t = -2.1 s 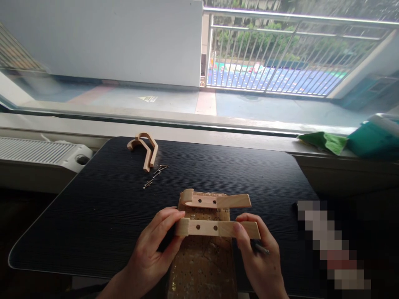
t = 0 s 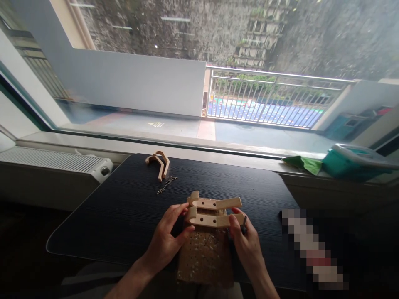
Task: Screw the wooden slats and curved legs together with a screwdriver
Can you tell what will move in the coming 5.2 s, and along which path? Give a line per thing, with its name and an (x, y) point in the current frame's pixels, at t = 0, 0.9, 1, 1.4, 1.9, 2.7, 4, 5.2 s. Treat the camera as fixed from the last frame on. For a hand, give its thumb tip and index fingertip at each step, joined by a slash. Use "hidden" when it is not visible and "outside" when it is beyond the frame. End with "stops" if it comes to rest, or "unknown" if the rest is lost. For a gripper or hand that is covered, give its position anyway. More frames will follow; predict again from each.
small black-handled screwdriver: (244, 225) (265, 245) (266, 245) (269, 253) (273, 255) (258, 223) (244, 227) (226, 219)
small metal screw: hidden (158, 193) (158, 196) (209, 216) (220, 224) hidden hidden (215, 230)
left hand: (190, 226)/(189, 206) (157, 195)/(155, 199) (157, 196)/(156, 199) (208, 212)/(212, 216) (223, 221)/(222, 230) (223, 221)/(224, 227) (221, 222)/(231, 217) (201, 225)/(207, 208)
right hand: (231, 216)/(231, 210) (250, 235)/(252, 224) (251, 235)/(253, 225) (257, 242)/(253, 231) (263, 247)/(257, 235) (262, 234)/(255, 223) (245, 227)/(238, 233) (231, 215)/(229, 220)

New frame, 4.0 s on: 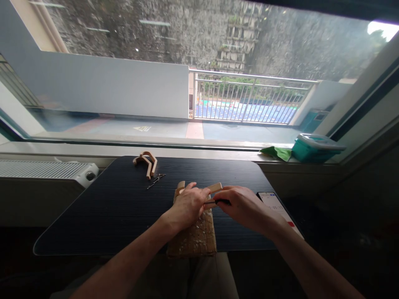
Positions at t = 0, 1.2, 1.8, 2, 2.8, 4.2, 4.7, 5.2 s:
wooden slat with curved end and two holes: (208, 203) (199, 206) (201, 205) (202, 205) (202, 206) (202, 205) (201, 206) (207, 204)
small black-handled screwdriver: (220, 201) (205, 196) (201, 195) (202, 195) (198, 195) (199, 195) stops
left hand: (204, 203)/(212, 198) (186, 206)/(190, 192) (184, 208)/(191, 193) (183, 210)/(185, 190) (181, 209)/(187, 195) (180, 208)/(185, 192) (189, 207)/(195, 199) (199, 203)/(200, 209)
right hand: (221, 201)/(216, 207) (209, 192)/(208, 197) (206, 190)/(205, 197) (205, 190)/(204, 197) (205, 192)/(200, 196) (206, 192)/(204, 198) stops

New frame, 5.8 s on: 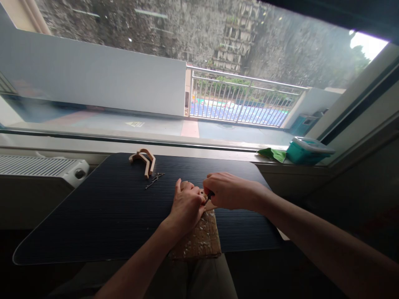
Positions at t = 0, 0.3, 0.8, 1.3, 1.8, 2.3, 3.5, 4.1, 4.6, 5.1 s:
small black-handled screwdriver: (209, 196) (208, 194) (207, 190) (208, 189) (208, 187) (208, 188) (210, 190) (209, 191) stops
right hand: (215, 198)/(208, 198) (209, 197)/(211, 200) (210, 192)/(209, 195) (207, 193)/(210, 193) (205, 189)/(211, 189) (207, 188)/(211, 190) (210, 190)/(214, 192) (209, 191)/(212, 191) (211, 191)/(213, 194) (215, 190)/(216, 194)

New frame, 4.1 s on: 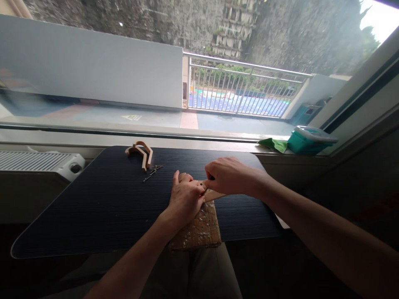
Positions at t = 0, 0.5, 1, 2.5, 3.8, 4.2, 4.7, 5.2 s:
right hand: (207, 182)/(211, 182) (209, 182)/(213, 185) (214, 181)/(215, 185) (213, 185)/(211, 185) (212, 183)/(213, 187) (215, 185)/(210, 185) stops

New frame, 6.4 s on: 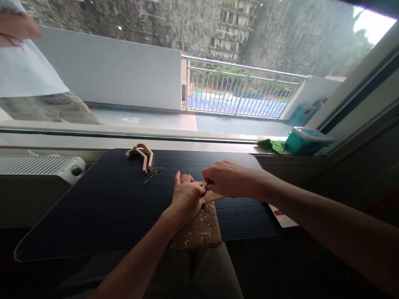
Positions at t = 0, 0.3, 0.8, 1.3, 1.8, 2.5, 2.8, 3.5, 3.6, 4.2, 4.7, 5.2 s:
wooden slat with curved end and two holes: (208, 197) (208, 199) (201, 200) (202, 196) (202, 191) (206, 197) stops
small metal screw: hidden hidden (200, 201) (201, 193) (201, 186) hidden hidden hidden hidden hidden hidden hidden
left hand: (204, 196)/(203, 202) (201, 196)/(205, 198) (182, 202)/(188, 185) (178, 199)/(189, 185) (179, 197)/(186, 182) (209, 224)/(208, 202) (213, 220)/(208, 200) stops

